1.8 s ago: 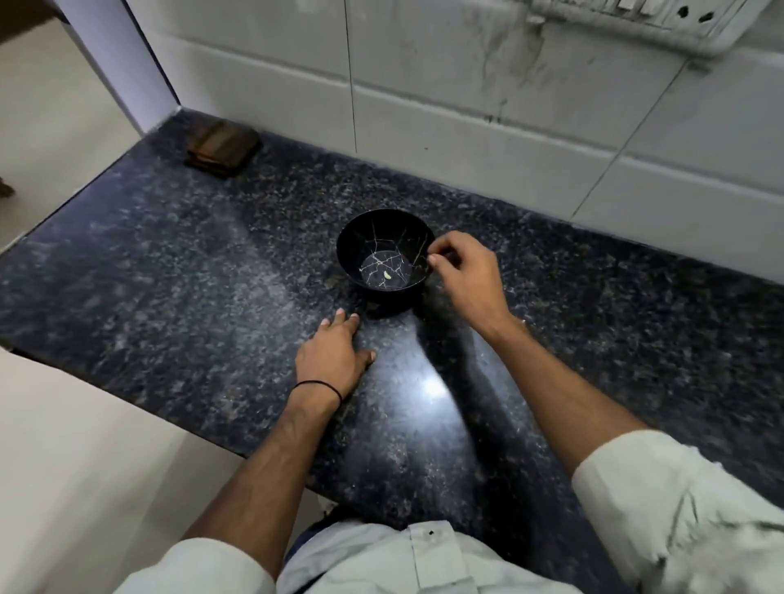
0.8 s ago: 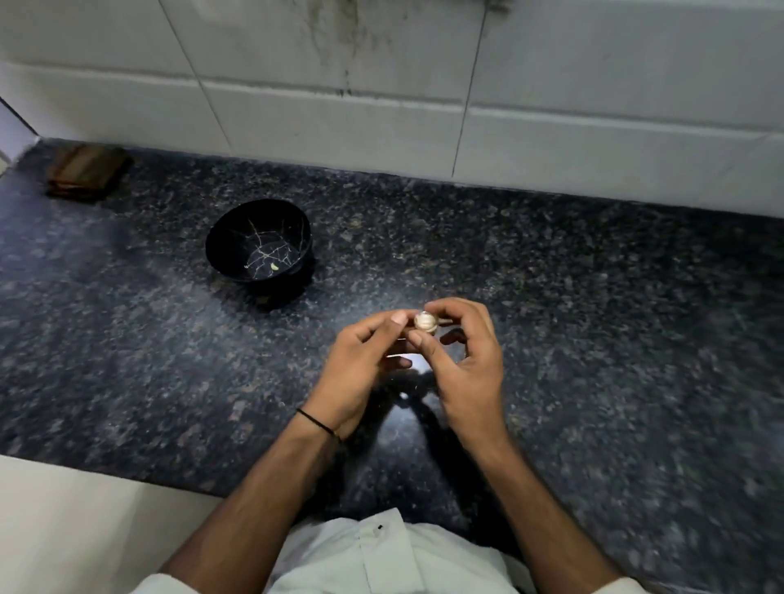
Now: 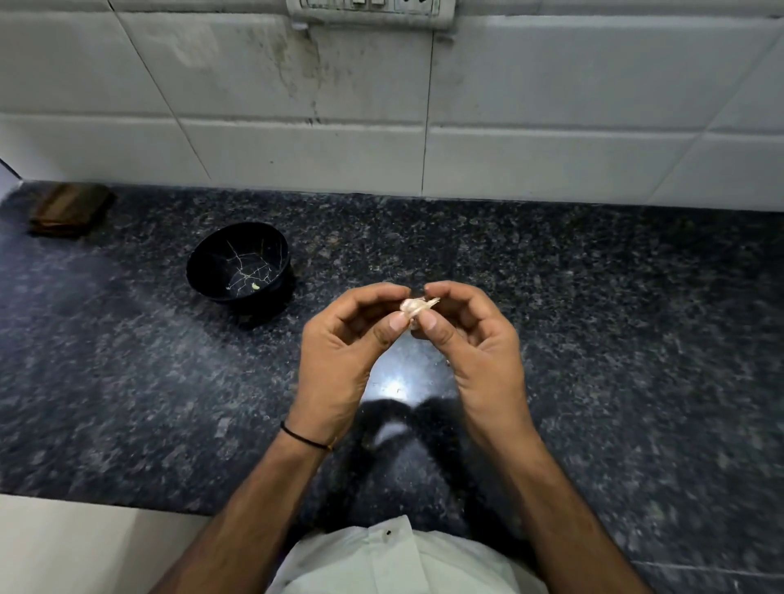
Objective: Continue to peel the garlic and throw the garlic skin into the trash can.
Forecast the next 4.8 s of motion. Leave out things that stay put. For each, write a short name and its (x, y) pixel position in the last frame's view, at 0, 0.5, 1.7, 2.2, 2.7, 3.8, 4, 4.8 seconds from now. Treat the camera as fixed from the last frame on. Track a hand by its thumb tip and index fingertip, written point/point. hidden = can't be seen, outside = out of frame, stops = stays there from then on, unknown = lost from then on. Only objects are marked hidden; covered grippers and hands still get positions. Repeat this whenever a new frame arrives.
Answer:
small garlic bulb with stem: (414, 307) (412, 286) (423, 282) (410, 284) (406, 292) (407, 305) (386, 310) (381, 334)
pale yellow garlic clove: hidden hidden hidden hidden hidden (422, 310) (430, 325) (418, 351)
left hand: (403, 322)/(399, 297) (399, 297)/(401, 273) (423, 297)/(416, 269) (410, 296)/(404, 271) (411, 302)/(400, 278) (404, 311)/(403, 293) (389, 316)/(384, 299) (381, 351)/(384, 323)
right hand: (422, 317)/(427, 292) (440, 287)/(427, 272) (447, 279)/(432, 270) (435, 291)/(430, 284) (425, 293)/(418, 293) (427, 308)/(414, 309) (438, 321)/(428, 324) (421, 356)/(416, 356)

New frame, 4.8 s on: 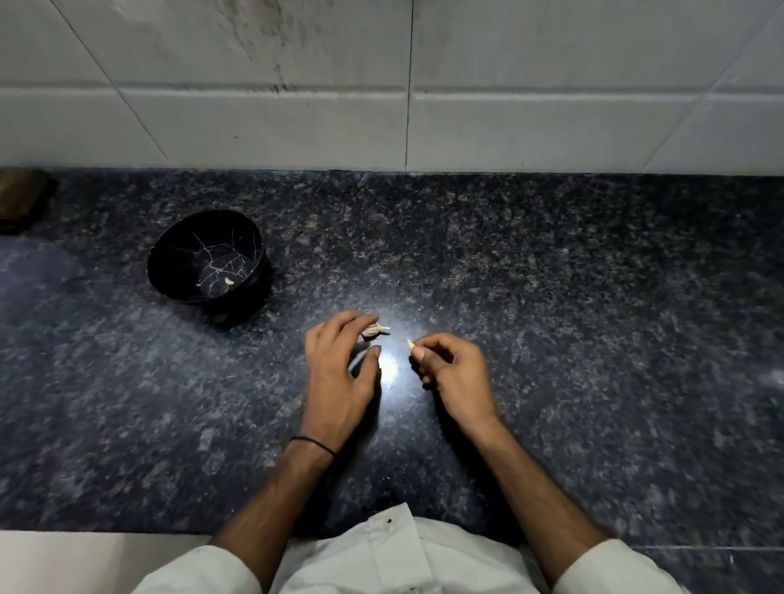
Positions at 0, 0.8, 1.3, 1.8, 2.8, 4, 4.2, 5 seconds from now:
pale yellow garlic clove: (412, 347) (408, 349) (398, 358) (400, 362) (397, 354) (397, 363) (398, 364) (361, 348)
left hand: (372, 349)/(375, 321) (399, 353)/(406, 353) (391, 366)/(396, 358) (395, 366)/(397, 362) (391, 353)/(400, 367) (393, 356)/(396, 368) (393, 359)/(397, 369) (353, 351)/(355, 347)
right hand: (415, 351)/(409, 353) (420, 347)/(414, 347) (414, 365)/(414, 367) (409, 360)/(405, 365) (407, 349)/(411, 351) (400, 363)/(404, 361) (399, 361)/(404, 362) (409, 359)/(418, 364)

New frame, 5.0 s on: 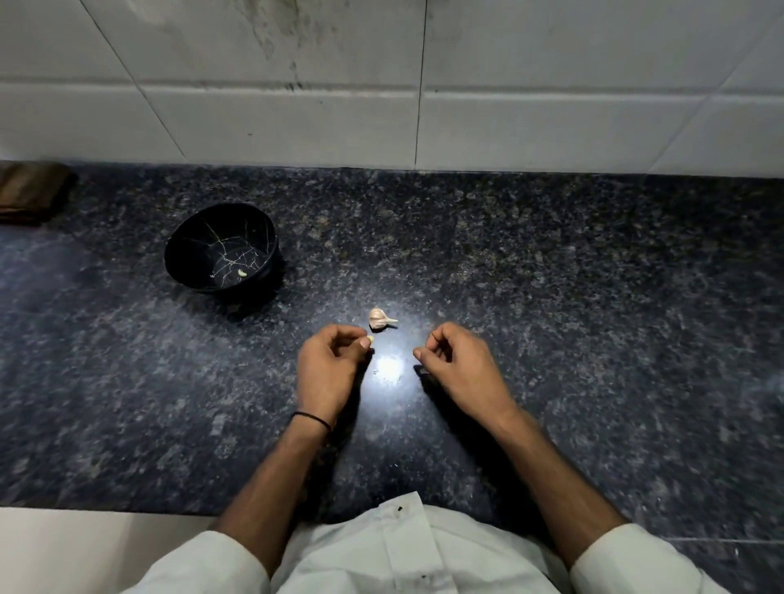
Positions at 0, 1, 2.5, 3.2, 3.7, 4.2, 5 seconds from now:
pale yellow garlic clove: (370, 339) hidden (351, 348) stops
papery white garlic skin: (420, 371) (420, 371) hidden hidden (467, 428) outside outside
left hand: (362, 341)/(365, 337) (387, 385)/(385, 366) (388, 398)/(394, 380) (385, 398)/(393, 382) (369, 416)/(386, 413) outside outside
right hand: (417, 350)/(427, 354) (453, 359)/(425, 343) (464, 377)/(451, 371) (470, 420)/(453, 390) (473, 433)/(481, 419) outside outside

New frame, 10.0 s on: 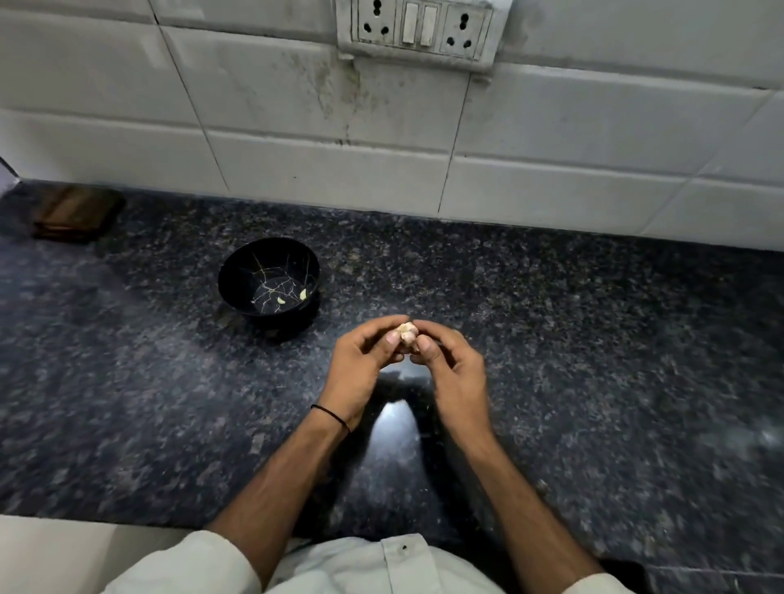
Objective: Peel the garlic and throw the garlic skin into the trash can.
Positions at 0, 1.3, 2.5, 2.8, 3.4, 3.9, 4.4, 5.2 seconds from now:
small garlic bulb with stem: (407, 333) (398, 313) (396, 318) (391, 328) (382, 341) (382, 336) (381, 329) (381, 329)
thin garlic clove: hidden hidden hidden (421, 330) (416, 351) (411, 342) (409, 347) (411, 341)
left hand: (397, 336)/(406, 321) (392, 316)/(394, 301) (393, 323)/(390, 311) (389, 334)/(387, 323) (388, 348)/(393, 328) (407, 348)/(408, 336) (402, 348)/(411, 340) (404, 342)/(412, 332)
right hand: (421, 337)/(415, 323) (412, 319)/(408, 308) (412, 319)/(407, 320) (427, 338)/(421, 337) (424, 350)/(416, 350) (419, 343)/(408, 344) stops

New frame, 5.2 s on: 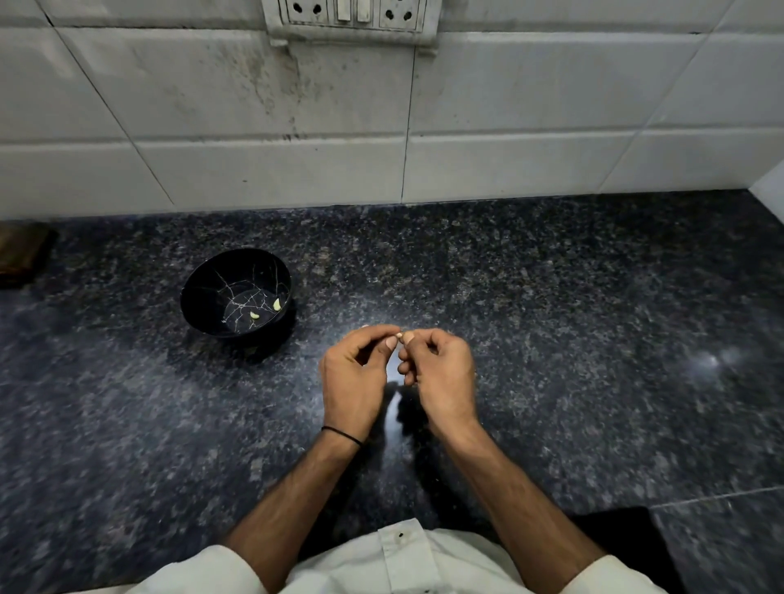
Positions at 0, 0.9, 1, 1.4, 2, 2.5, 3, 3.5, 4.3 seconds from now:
thin garlic clove: (399, 337) (400, 335) (399, 332) (397, 334) (401, 348) (401, 348) (405, 350) (409, 348) (404, 357)
left hand: (392, 339)/(399, 328) (394, 340)/(397, 328) (393, 339)/(395, 326) (389, 340)/(397, 331) (398, 350)/(405, 345) (392, 344)/(401, 358) (398, 350)/(407, 359) (407, 365)/(414, 370) (394, 351)/(402, 353)
right hand: (411, 336)/(400, 344) (407, 337)/(401, 344) (409, 337)/(403, 345) (417, 340)/(420, 361) (409, 341)/(406, 348) (413, 335)/(411, 345) (416, 334)/(414, 348) (417, 338)/(414, 357) (416, 350)/(409, 361)

